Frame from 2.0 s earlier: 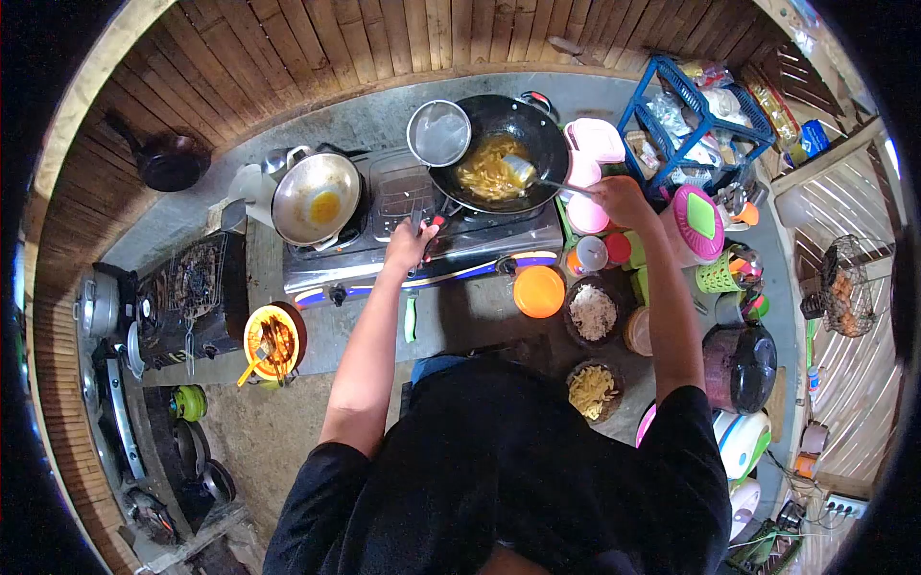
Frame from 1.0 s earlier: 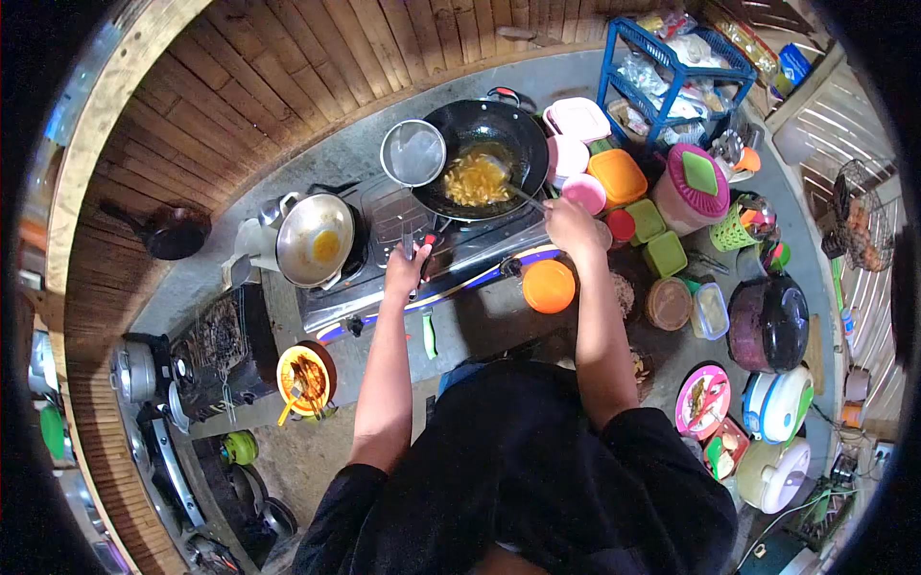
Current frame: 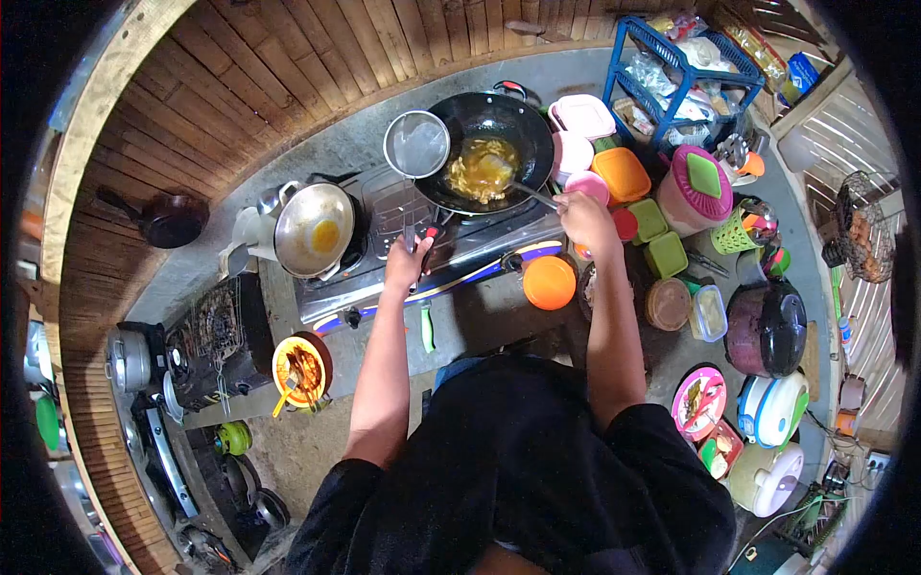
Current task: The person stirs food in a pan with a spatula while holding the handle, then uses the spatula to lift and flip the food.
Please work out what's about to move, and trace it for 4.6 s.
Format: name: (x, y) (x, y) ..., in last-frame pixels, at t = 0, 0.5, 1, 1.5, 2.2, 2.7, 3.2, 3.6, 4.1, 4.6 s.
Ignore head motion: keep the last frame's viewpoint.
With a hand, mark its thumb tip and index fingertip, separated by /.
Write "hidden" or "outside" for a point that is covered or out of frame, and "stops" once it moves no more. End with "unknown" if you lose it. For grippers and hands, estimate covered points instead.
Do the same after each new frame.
metal spatula: (522, 188) (507, 155) (499, 158) (506, 155) (513, 193) (520, 138) (509, 175) (514, 152) (544, 158) (527, 136)
right hand: (565, 202)/(561, 194) (555, 174)/(548, 167) (535, 169)/(532, 159) (560, 173)/(552, 163) (561, 195)/(551, 193) (571, 164)/(563, 151) (556, 180)/(550, 173) (578, 169)/(569, 158) (590, 154)/(585, 150) (576, 157)/(566, 145)

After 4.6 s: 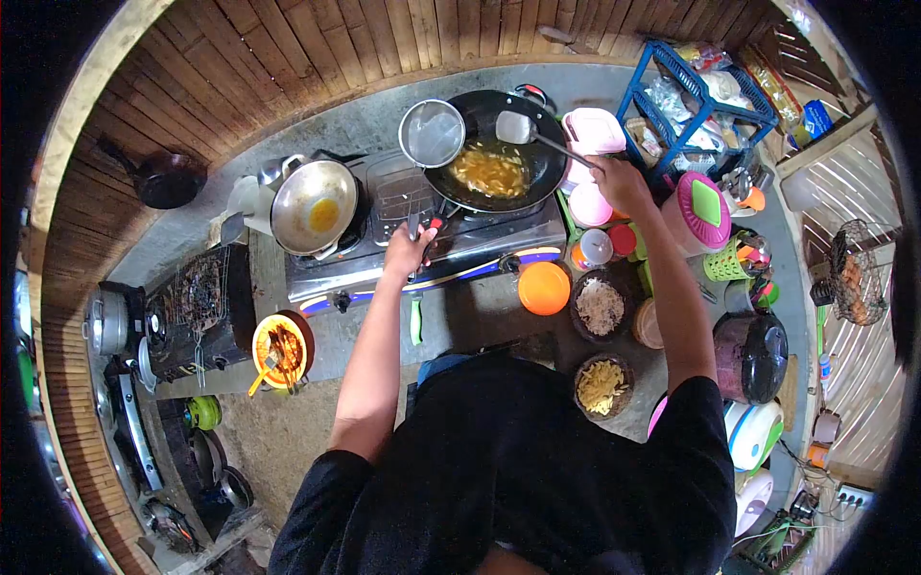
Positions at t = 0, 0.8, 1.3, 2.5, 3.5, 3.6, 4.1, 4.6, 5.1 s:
metal spatula: (547, 141) (517, 172) (528, 152) (544, 174) (544, 180) (532, 176) (550, 145) (530, 190) (535, 162)
right hand: (592, 169)/(583, 156) (582, 196)/(574, 186) (567, 175)/(564, 164) (596, 189)/(587, 175) (613, 200)/(600, 189) (589, 197)/(578, 187) (571, 198)/(573, 183) (563, 206)/(556, 201) (572, 202)/(571, 190)

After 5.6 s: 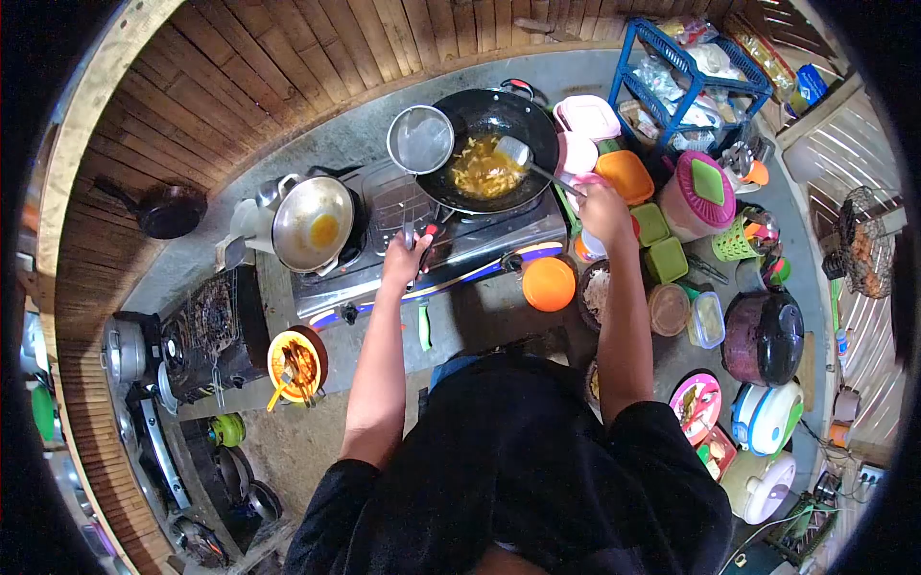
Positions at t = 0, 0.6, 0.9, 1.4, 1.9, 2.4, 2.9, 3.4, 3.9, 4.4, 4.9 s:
metal spatula: (540, 171) (513, 164) (541, 132) (498, 180) (538, 136) (530, 172) (518, 155) (523, 153) (509, 182) (546, 134) (519, 186)
right hand: (582, 192)/(582, 187) (565, 189)/(558, 177) (575, 167)/(576, 163) (549, 191)/(543, 185) (590, 159)/(583, 147) (588, 178)/(580, 171) (585, 172)/(577, 161) (568, 174)/(563, 160) (575, 188)/(564, 179) (594, 158)/(588, 148) (581, 191)/(569, 182)

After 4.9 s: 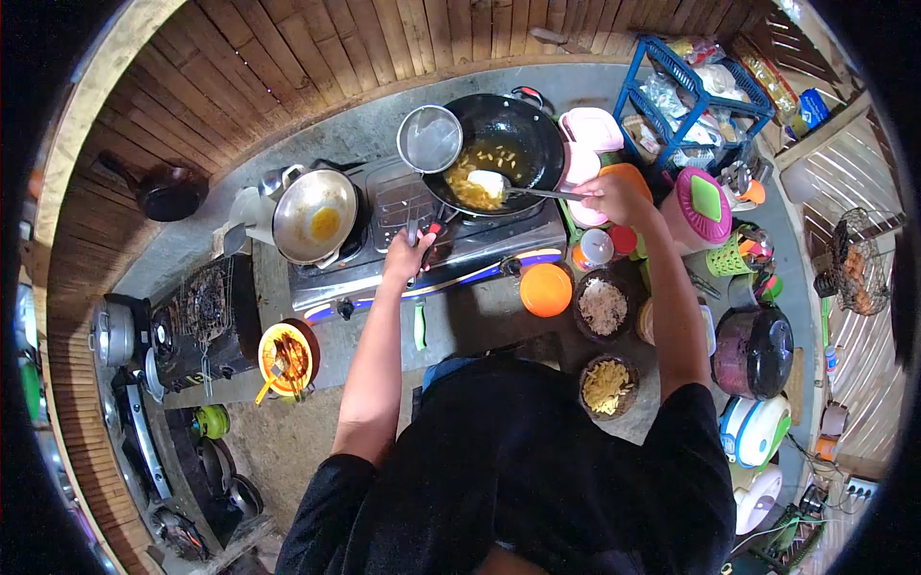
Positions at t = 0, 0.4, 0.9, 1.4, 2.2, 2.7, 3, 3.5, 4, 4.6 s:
metal spatula: (525, 191) (550, 142) (523, 187) (519, 177) (508, 188) (523, 173) (554, 144) (523, 197) (539, 153) (510, 178)
right hand: (585, 199)/(574, 191) (591, 171)/(585, 155) (574, 200)/(566, 191) (585, 198)/(576, 188) (558, 198)/(551, 192) (592, 196)/(581, 185) (596, 176)/(593, 162) (583, 203)/(572, 195) (591, 183)/(585, 172) (554, 189)/(549, 182)

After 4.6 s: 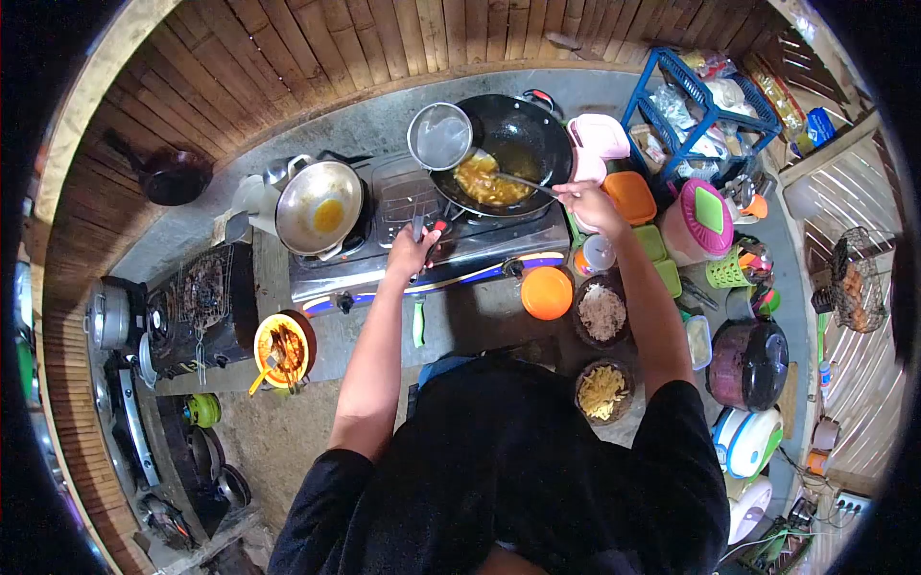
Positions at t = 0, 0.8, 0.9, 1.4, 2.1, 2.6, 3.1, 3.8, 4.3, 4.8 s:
metal spatula: (518, 180) (558, 147) (562, 148) (530, 199) (552, 150) (525, 198) (542, 155) (520, 193) (540, 162) (556, 169)
right hand: (562, 193)/(557, 185) (602, 182)/(598, 170) (602, 182)/(600, 172) (590, 208)/(582, 201) (593, 181)/(592, 169) (586, 212)/(578, 204) (592, 186)/(588, 176) (577, 205)/(569, 198) (599, 193)/(593, 182) (608, 188)/(601, 177)

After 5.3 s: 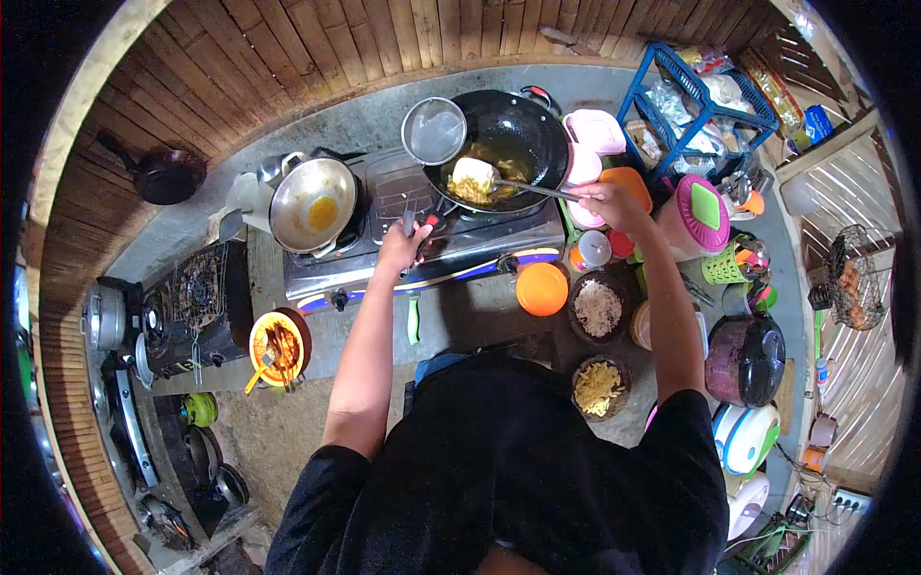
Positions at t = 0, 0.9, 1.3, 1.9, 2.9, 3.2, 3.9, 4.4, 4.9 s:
metal spatula: (515, 184) (541, 187) (544, 154) (515, 192) (549, 176) (515, 200) (558, 144) (510, 188) (541, 162)
right hand: (583, 200)/(574, 192) (595, 188)/(592, 184) (584, 184)/(580, 172) (550, 212)/(546, 206) (580, 208)/(579, 202) (557, 218)/(554, 210) (581, 182)/(579, 171) (559, 205)/(553, 197) (589, 192)/(584, 180)

